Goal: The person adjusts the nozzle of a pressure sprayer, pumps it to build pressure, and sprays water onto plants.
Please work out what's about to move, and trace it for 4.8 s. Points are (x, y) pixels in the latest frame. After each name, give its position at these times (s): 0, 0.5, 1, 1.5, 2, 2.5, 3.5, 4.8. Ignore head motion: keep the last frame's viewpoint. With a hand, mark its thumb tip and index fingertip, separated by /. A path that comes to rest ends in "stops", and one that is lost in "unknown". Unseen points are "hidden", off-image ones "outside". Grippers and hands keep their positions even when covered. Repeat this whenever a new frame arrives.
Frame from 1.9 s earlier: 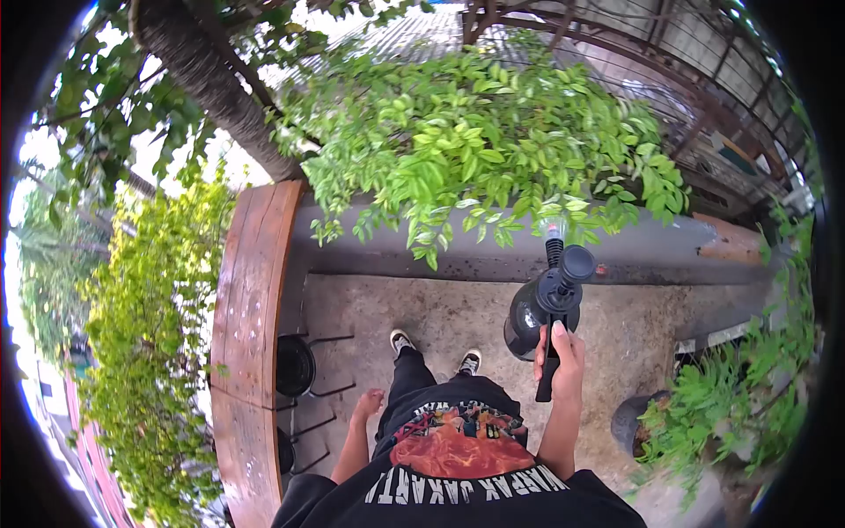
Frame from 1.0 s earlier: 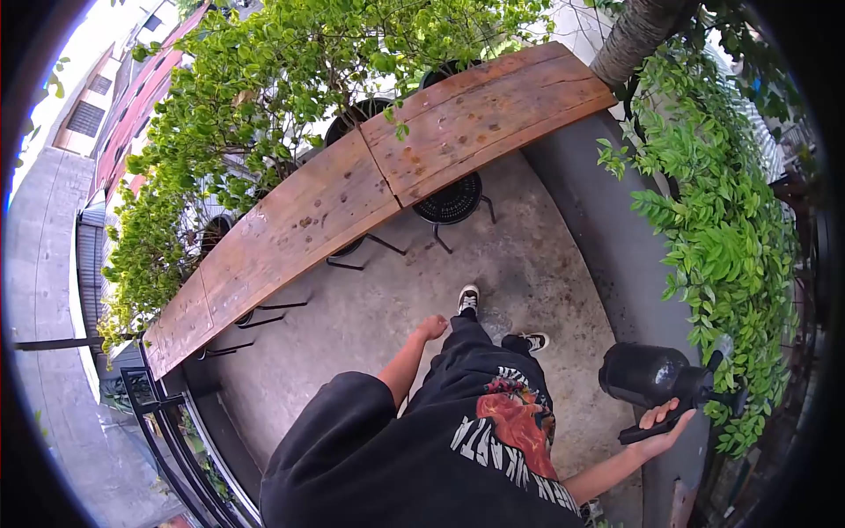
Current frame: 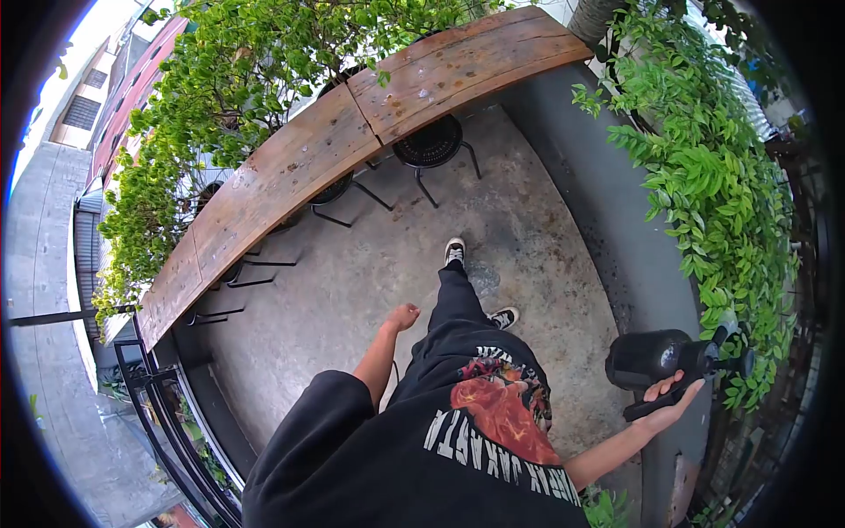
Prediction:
black pump pressure sprayer: (669, 360) (695, 345) (690, 276) (664, 129) (688, 160) (727, 289) (746, 385) (693, 223)
left hand: (419, 310)/(417, 310) (428, 312)/(425, 311) (443, 272)/(440, 271) (448, 200)/(447, 204) (440, 196)/(438, 200) (457, 188)/(455, 194) (502, 241)/(497, 242) (529, 197)/(525, 194)
right hand: (703, 384)/(682, 376) (709, 374)/(688, 368) (693, 304)/(670, 306) (698, 165)/(665, 160) (728, 198)/(699, 189) (752, 338)/(731, 319) (751, 417)/(739, 404) (690, 245)/(688, 249)

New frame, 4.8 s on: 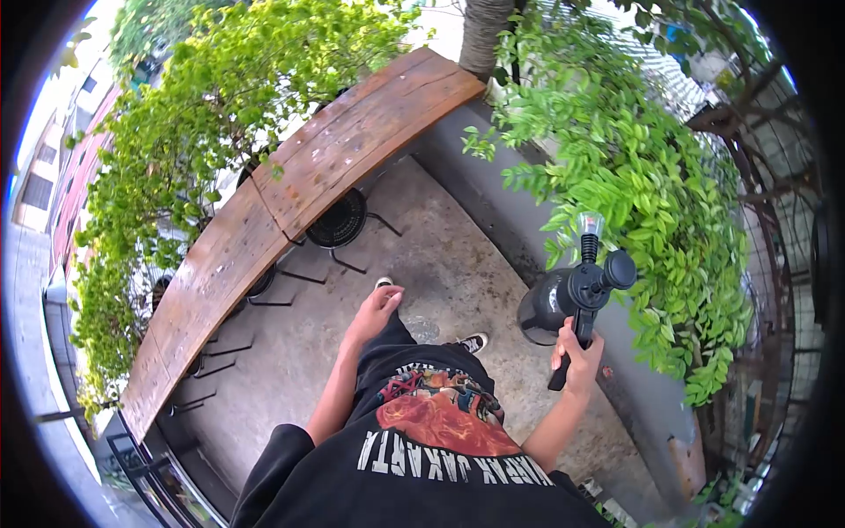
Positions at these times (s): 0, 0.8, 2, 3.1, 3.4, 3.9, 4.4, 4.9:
black pump pressure sprayer: (568, 300) (276, 152) (288, 122) (286, 139) (285, 144) (285, 144) (275, 132) (283, 134)
left hand: (399, 297)/(399, 290) (265, 139)/(265, 135) (253, 75)/(240, 94) (269, 110)/(268, 127) (270, 111)/(268, 128) (271, 127)/(263, 135) (253, 86)/(250, 107) (265, 100)/(262, 118)
right hand: (563, 329)/(566, 327) (278, 186)/(285, 184) (281, 167)/(286, 166) stops

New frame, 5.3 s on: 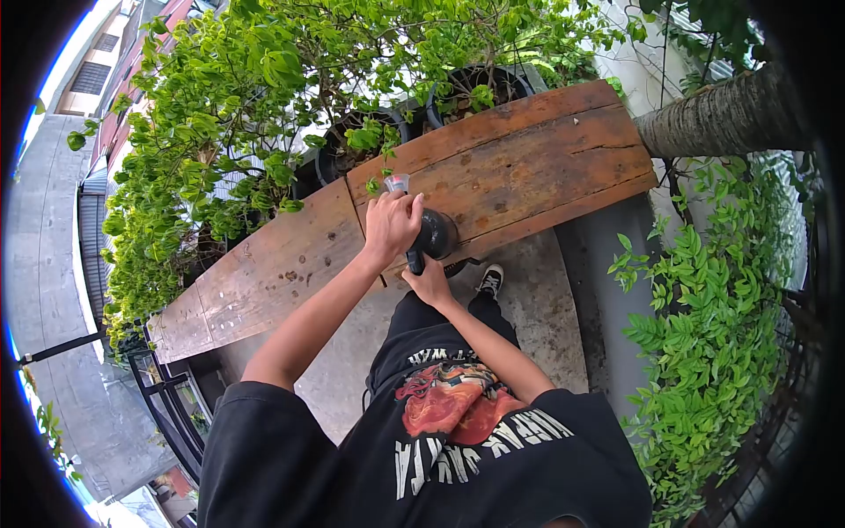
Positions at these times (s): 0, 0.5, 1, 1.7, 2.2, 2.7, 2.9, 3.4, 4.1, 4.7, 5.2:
black pump pressure sprayer: (429, 235) (435, 248) (547, 400) (642, 502) (652, 516) (648, 527) (652, 527) (667, 513) (696, 462) (705, 451) (688, 454)
left hand: (420, 198)/(411, 209) (408, 199)/(408, 205) (406, 311)/(406, 312) (456, 316)/(456, 318) (499, 328)/(496, 326) (507, 315)/(504, 315) (511, 312)/(510, 314) (487, 305)/(485, 302) (483, 308)/(482, 308) (500, 295)/(499, 299) (497, 294)/(495, 298)
right hand: (405, 270)/(412, 260) (408, 274)/(421, 269) (545, 420)/(527, 410) (638, 524)/(630, 511) outside outside outside outside/(655, 527) (702, 490)/(687, 478) (709, 481)/(692, 469) (690, 483)/(673, 471)

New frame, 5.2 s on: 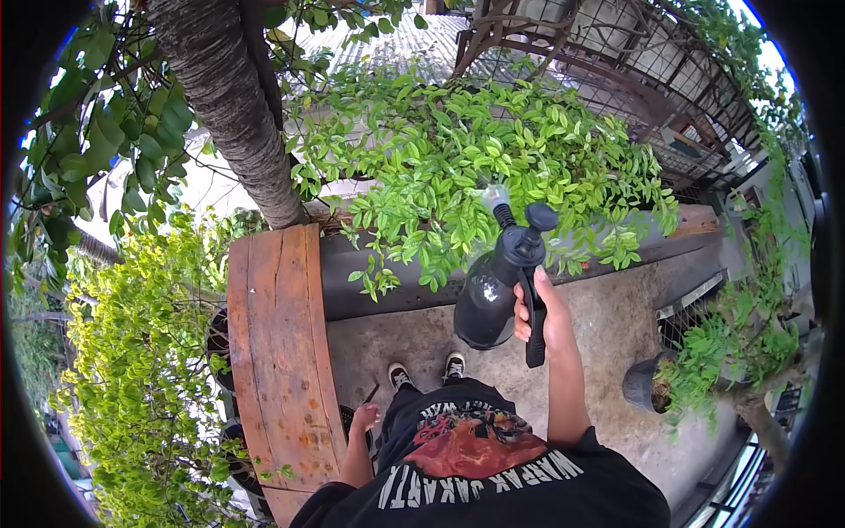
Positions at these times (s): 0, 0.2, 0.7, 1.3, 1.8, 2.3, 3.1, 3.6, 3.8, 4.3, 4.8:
black pump pressure sprayer: (499, 282) (505, 295) (514, 337) (533, 358) (565, 351) (649, 334) (687, 294) (708, 233) (711, 220) (712, 207) (707, 172)
left hand: (376, 407)/(380, 408) (376, 404)/(381, 405) (375, 401)/(379, 403) (373, 390)/(379, 392) (381, 397)/(387, 395) (437, 417)/(439, 417) (518, 338)/(519, 340) (539, 368)/(539, 368) (568, 364)/(565, 364) (561, 342)/(560, 342) (556, 352)/(554, 353)
right hand: (545, 269)/(522, 298) (548, 281)/(527, 309) (550, 332)/(532, 353) (572, 369)/(546, 378) (605, 356)/(581, 367) (668, 332)/(652, 345) (706, 293)/(696, 306) (723, 231)/(717, 246) (724, 218)/(719, 232) (730, 197)/(724, 212) (716, 152)/(717, 167)

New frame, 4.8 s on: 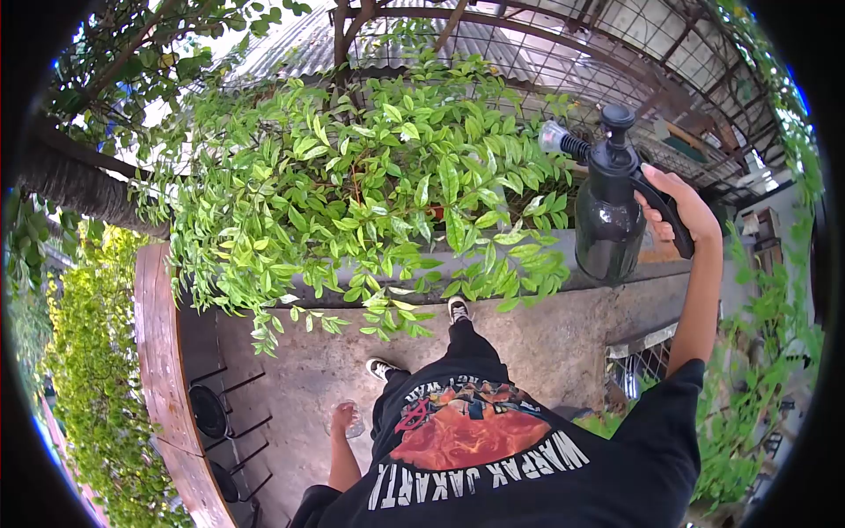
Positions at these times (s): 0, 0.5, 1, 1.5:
black pump pressure sprayer: (611, 209) (613, 132) (619, 122) (617, 117)
left hand: (352, 404)/(355, 402) (417, 375)/(414, 374) (421, 388)/(422, 387) (423, 382)/(421, 383)
right hand: (651, 158)/(651, 199) (630, 97)/(637, 127) (630, 82)/(636, 109) (633, 74)/(637, 99)

